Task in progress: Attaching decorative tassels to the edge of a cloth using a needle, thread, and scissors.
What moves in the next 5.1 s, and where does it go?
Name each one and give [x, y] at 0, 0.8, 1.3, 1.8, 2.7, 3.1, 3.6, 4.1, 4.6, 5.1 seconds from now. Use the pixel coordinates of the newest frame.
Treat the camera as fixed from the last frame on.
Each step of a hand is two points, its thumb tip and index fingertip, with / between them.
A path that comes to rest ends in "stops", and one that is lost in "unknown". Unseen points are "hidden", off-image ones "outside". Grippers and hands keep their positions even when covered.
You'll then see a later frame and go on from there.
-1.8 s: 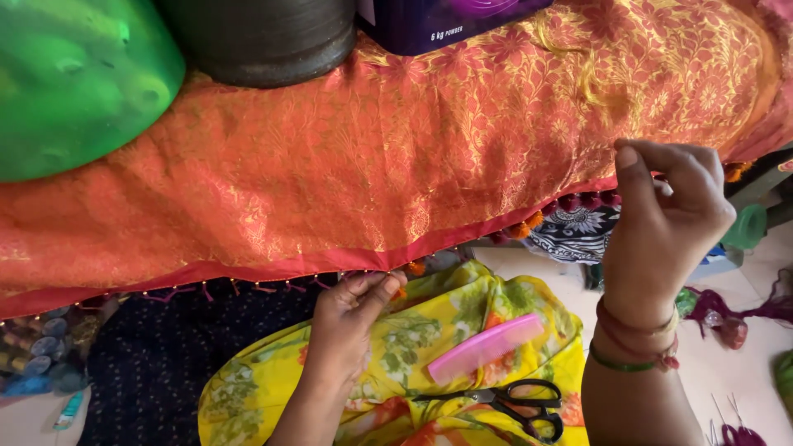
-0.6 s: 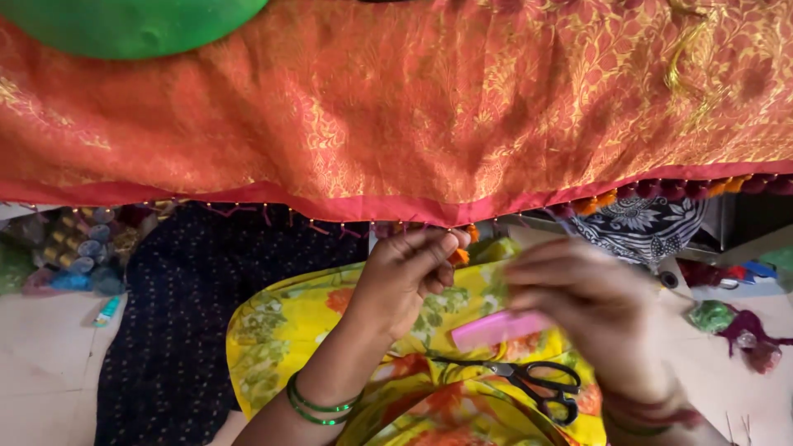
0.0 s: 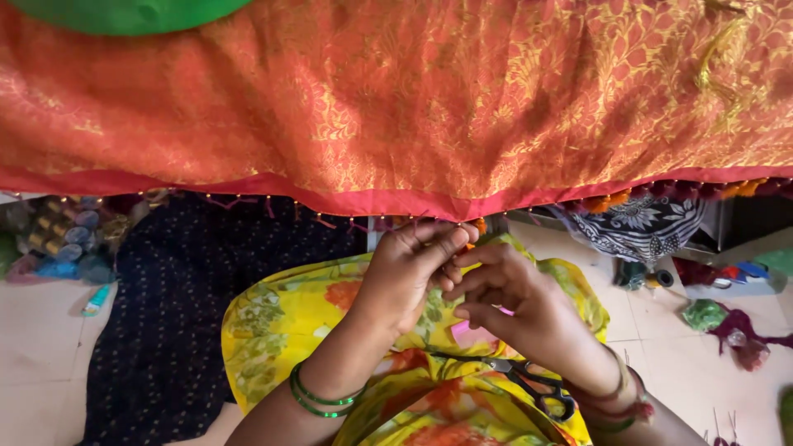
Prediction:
orange tassel: [466, 247] [465, 247] [438, 242] [460, 241] [458, 246] [447, 247] [431, 248] [456, 245] [447, 241] [436, 245]
left hand: [458, 236]/[470, 236] [456, 248]/[465, 247] [428, 260]/[431, 236] [449, 247]/[457, 239] [447, 252]/[453, 247] [435, 252]/[443, 244] [445, 243]/[441, 241] [446, 254]/[450, 250] [439, 250]/[441, 244] [444, 254]/[438, 246]
right hand: [470, 309]/[465, 266] [457, 243]/[436, 233] [438, 224]/[432, 216] [478, 254]/[474, 242] [498, 343]/[484, 331] [468, 300]/[430, 268] [436, 228]/[429, 204] [485, 258]/[482, 246] [482, 334]/[478, 319] [450, 253]/[383, 241]

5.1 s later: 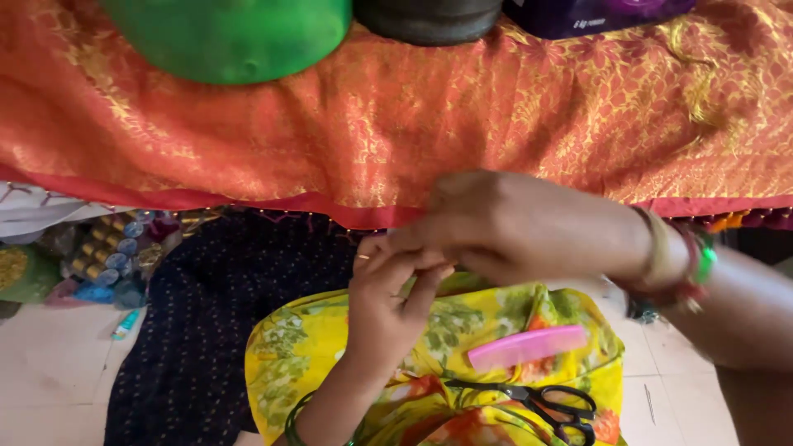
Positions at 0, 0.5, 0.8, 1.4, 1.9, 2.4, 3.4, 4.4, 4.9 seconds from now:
orange tassel: [436, 262] [426, 265] [434, 263] [450, 258] [466, 254] [458, 262] [456, 258] [453, 256] [456, 249]
left hand: [444, 269]/[438, 261] [439, 266]/[437, 258] [449, 272]/[453, 265] [445, 265]/[442, 257] [459, 264]/[458, 253] [461, 270]/[447, 261] [461, 274]/[445, 261] [432, 247]/[428, 243] [462, 276]/[456, 274]
right hand: [450, 262]/[392, 252] [428, 231]/[430, 220] [470, 286]/[466, 258] [507, 307]/[479, 285] [482, 267]/[481, 261] [472, 261]/[466, 259] [464, 265]/[463, 261] [464, 261]/[469, 258] [468, 254]/[470, 249]

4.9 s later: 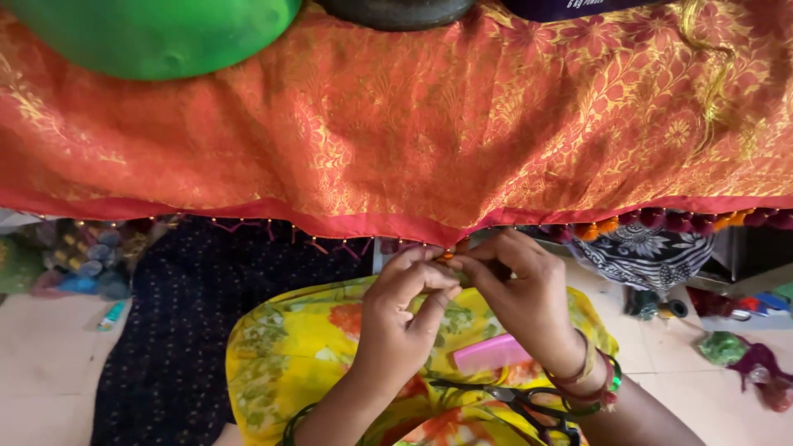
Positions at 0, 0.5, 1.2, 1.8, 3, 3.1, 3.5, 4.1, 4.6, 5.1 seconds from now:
orange tassel: [447, 258] [442, 266] [448, 273] [451, 271] hidden hidden [442, 279] [446, 276] hidden hidden
thin gold thread: hidden hidden [458, 266] hidden hidden hidden hidden [463, 266] [497, 265] hidden
left hand: [454, 288]/[446, 286] [447, 289]/[439, 287] [441, 299]/[439, 292] [445, 307]/[441, 301] [427, 299]/[430, 304] [434, 295]/[439, 288] [428, 287]/[421, 283] [454, 302]/[450, 294] [454, 295]/[447, 286] [446, 288]/[440, 288]
right hand: [461, 262]/[464, 257] [461, 268]/[462, 259] [469, 285]/[470, 270] [459, 279]/[460, 270] [463, 281]/[463, 270] [462, 283]/[462, 272] [456, 280]/[460, 270] [478, 292]/[469, 278] [483, 286]/[454, 267] [465, 303]/[442, 284]

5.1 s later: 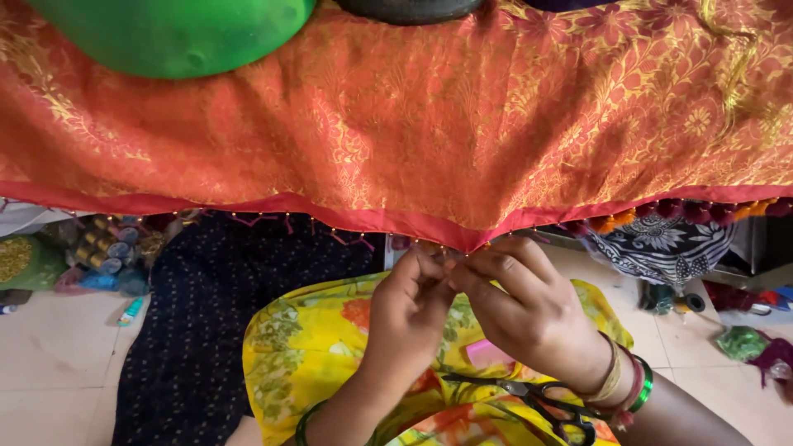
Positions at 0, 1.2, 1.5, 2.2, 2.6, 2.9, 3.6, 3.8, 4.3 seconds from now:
orange tassel: hidden [472, 263] [477, 264] [459, 259] [459, 262] [458, 252] [463, 255] [464, 256] [468, 258]
left hand: [458, 279]/[452, 279] [479, 302]/[473, 288] [454, 267]/[473, 238] [438, 248]/[437, 258] [440, 260]/[431, 263] [461, 273]/[458, 269] [451, 261]/[452, 261] [447, 268]/[441, 259] [468, 278]/[463, 272]
right hand: [478, 292]/[455, 273] [483, 286]/[484, 285] [484, 284]/[487, 281] [500, 280]/[467, 271] [504, 271]/[480, 260] [485, 285]/[482, 274] [478, 269]/[473, 260] [475, 276]/[463, 253] [484, 292]/[481, 269]

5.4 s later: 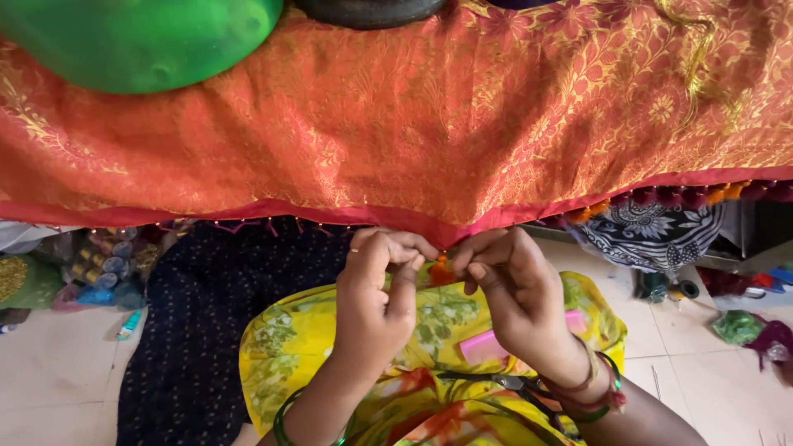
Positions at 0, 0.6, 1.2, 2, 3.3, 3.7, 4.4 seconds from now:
black-handled scissors: [519, 384] [519, 384] [512, 403] [566, 411] [568, 308] [578, 302] [544, 249]
orange tassel: [441, 270] [440, 244] [430, 220] [422, 202] [423, 194] [421, 197] [418, 203]
thin gold thread: hidden [441, 259] [426, 233] [414, 211] [417, 226] [419, 232] [422, 240]
left hand: [413, 258]/[407, 259] [429, 272]/[424, 270] [424, 245]/[418, 246] [405, 219]/[401, 222] [422, 201]/[421, 192] [432, 201]/[437, 186] [424, 211]/[432, 208]
right hand: [478, 266]/[476, 263] [455, 273]/[459, 269] [535, 414]/[533, 395] [592, 420]/[587, 418] [579, 369]/[604, 361] [587, 366]/[622, 357] [563, 315]/[592, 276]

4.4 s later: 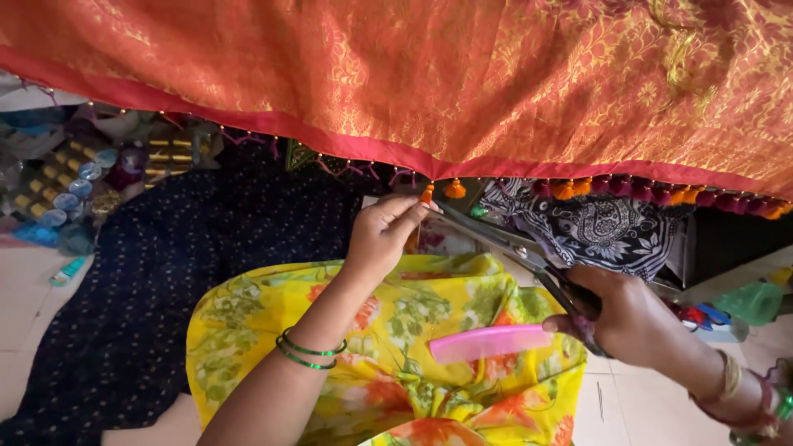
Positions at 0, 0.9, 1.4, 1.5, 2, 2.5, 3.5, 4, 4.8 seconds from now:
black-handled scissors: [533, 259] [516, 242] [506, 241] [504, 243] [505, 272] [470, 404] stops
sewing needle: hidden hidden hidden hidden hidden [380, 247] hidden hidden [590, 273]
left hand: [424, 208]/[431, 207] [425, 219]/[430, 221] [423, 220]/[429, 220] [422, 220]/[429, 220] [397, 223]/[402, 224] [379, 239]/[382, 237] [391, 249]/[392, 248] [390, 256]/[392, 262] [424, 303]/[407, 307]
right hand: [542, 324]/[572, 291] [523, 304]/[558, 265] [514, 304]/[539, 259] [511, 307]/[536, 264] [538, 334]/[558, 311] [472, 333]/[460, 319] [408, 264]/[405, 249] [418, 270]/[417, 261] [580, 277]/[581, 266]

